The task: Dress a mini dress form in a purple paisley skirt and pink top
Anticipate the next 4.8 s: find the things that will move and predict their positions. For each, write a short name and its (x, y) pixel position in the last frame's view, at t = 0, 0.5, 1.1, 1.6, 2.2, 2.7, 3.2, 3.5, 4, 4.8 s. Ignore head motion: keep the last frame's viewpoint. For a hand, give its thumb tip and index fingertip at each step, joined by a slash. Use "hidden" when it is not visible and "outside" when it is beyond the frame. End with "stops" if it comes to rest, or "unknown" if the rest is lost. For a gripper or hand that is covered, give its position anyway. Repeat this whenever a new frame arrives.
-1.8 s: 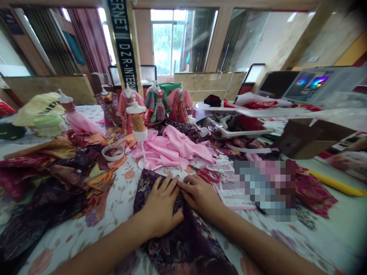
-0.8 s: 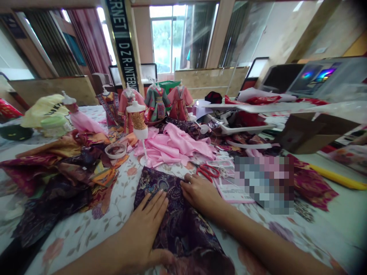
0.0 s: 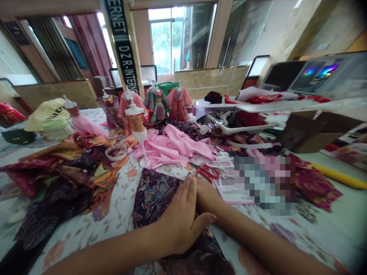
purple paisley fabric: (172, 218) (180, 228) (177, 224) (177, 224) (178, 226) (177, 224) (180, 236) (182, 236) (178, 226) (182, 241)
left hand: (210, 217)/(195, 180) (197, 223)/(185, 186) (169, 243)/(165, 200) (173, 229)/(155, 191) (196, 229)/(185, 191) (168, 242)/(163, 201) (188, 223)/(180, 187) (190, 230)/(183, 188) (168, 244)/(169, 196) (203, 212)/(188, 175)

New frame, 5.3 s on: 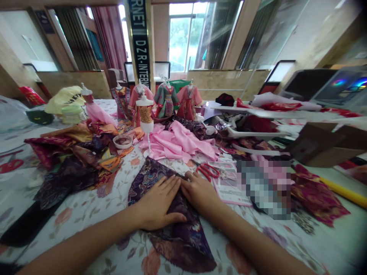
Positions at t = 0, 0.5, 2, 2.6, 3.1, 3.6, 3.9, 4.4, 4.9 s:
purple paisley fabric: (176, 222) (172, 214) (171, 213) (172, 196) (146, 185) (161, 178) (166, 180) (172, 195) (157, 168)
left hand: (186, 220)/(182, 182) (161, 222)/(163, 185) (146, 224)/(151, 188) (168, 224)/(181, 209) unknown
right hand: (181, 184)/(180, 183) (180, 184)/(179, 183) (181, 184)/(180, 184) (190, 169)/(190, 171) (178, 186)/(180, 159) (188, 173)/(187, 173) (189, 171)/(190, 177) (189, 177)/(185, 171) (188, 159)/(179, 151)

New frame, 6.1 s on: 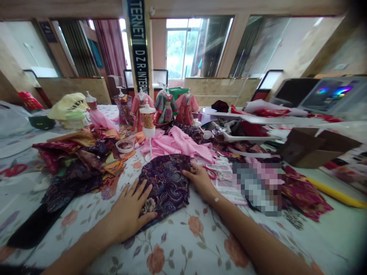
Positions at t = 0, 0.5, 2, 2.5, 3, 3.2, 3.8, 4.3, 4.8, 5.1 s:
purple paisley fabric: (162, 187) (157, 196) (155, 208) (149, 214) (148, 213) (148, 218) (145, 214) (145, 210) stops
red-handled scissors: (210, 174) (210, 174) (210, 174) (210, 174) (210, 174) (210, 174) (210, 174) (201, 174) (207, 175) (187, 177)
left hand: (155, 214)/(153, 186) (170, 179)/(164, 143) (166, 175)/(167, 170) (168, 184)/(166, 186) (168, 195)/(170, 188) (169, 201)/(171, 194) (164, 190)/(165, 186) (159, 179)/(157, 176) stops
right hand: (181, 171)/(180, 165) (181, 168)/(176, 167) (166, 181)/(170, 187) (165, 182)/(167, 188) (163, 184)/(166, 186) (163, 179)/(168, 188) (162, 183)/(167, 191) (196, 166)/(197, 168) (203, 172)/(210, 176) (182, 170)/(184, 180)

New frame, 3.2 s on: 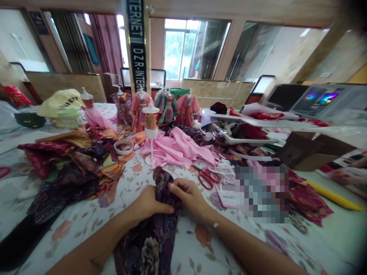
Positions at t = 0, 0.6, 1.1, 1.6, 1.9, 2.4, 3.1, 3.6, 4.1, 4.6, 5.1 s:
purple paisley fabric: (153, 229) (149, 225) (149, 219) (150, 218) (150, 219) (150, 220) (159, 221) (157, 222) (154, 221) (148, 218) (141, 220)
red-handled scissors: (206, 177) (206, 177) (205, 178) (210, 178) (191, 181) (183, 198) (174, 185) (174, 189) (180, 202) (184, 193) (189, 208)
left hand: (175, 210)/(176, 201) (170, 197)/(170, 193) (163, 185)/(160, 181) (163, 184)/(161, 181) (164, 185)/(163, 180) (168, 191)/(171, 184) (163, 182)/(163, 178) (164, 183)/(164, 177) (164, 187)/(164, 184) (160, 182)/(159, 178) (161, 194)/(161, 181)
right hand: (168, 184)/(173, 195) (167, 189)/(172, 198) (201, 170)/(202, 172) (208, 176)/(214, 180) (188, 175)/(189, 185) (177, 187)/(173, 208) (175, 190)/(172, 183) (175, 195)/(171, 187) (174, 202)/(176, 204) (175, 192)/(179, 196) (182, 219)/(188, 215)

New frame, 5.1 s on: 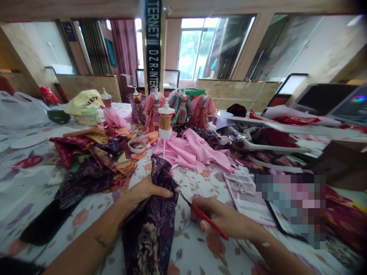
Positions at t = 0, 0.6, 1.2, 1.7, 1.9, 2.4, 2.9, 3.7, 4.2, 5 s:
purple paisley fabric: (153, 220) (156, 222) (157, 222) (153, 221) (152, 224) (151, 225) (148, 223) (152, 223) (154, 221) (162, 222)
red-handled scissors: (202, 215) (201, 218) (198, 214) (199, 219) (200, 221) (197, 220) (194, 218) (193, 218) (192, 215) (193, 212)
left hand: (174, 196)/(174, 184) (176, 197)/(176, 186) (178, 200)/(176, 188) (176, 201)/(175, 189) (176, 202)/(176, 192) (174, 203)/(174, 192) (172, 201)/(172, 188) (174, 198)/(175, 192) (173, 196)/(173, 190) (179, 193)/(179, 186)
right hand: (195, 225)/(201, 222) (194, 233)/(203, 223) (187, 217)/(198, 220) (189, 225)/(197, 225) (190, 225)/(198, 227) (186, 225)/(198, 227) (185, 222)/(195, 227) (182, 219)/(195, 224) (182, 217)/(194, 223) (182, 210)/(193, 218)

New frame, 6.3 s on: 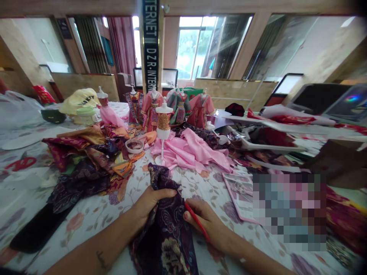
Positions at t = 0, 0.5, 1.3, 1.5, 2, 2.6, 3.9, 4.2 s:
red-handled scissors: (193, 215) (193, 215) (191, 218) (192, 218) (190, 217) (190, 218) (204, 190) (195, 199)
left hand: (175, 193)/(176, 190) (174, 194)/(176, 192) (175, 197)/(178, 197) (176, 197)/(179, 196) (177, 199)/(181, 198) (177, 201)/(181, 200) (168, 187)/(172, 189) (169, 193)/(170, 193)
right hand: (180, 211)/(191, 220) (181, 214)/(190, 222) (179, 214)/(189, 223) (179, 212)/(189, 221) (177, 211)/(185, 219) (177, 212)/(186, 220) (197, 187)/(206, 194) (198, 201)/(196, 189)

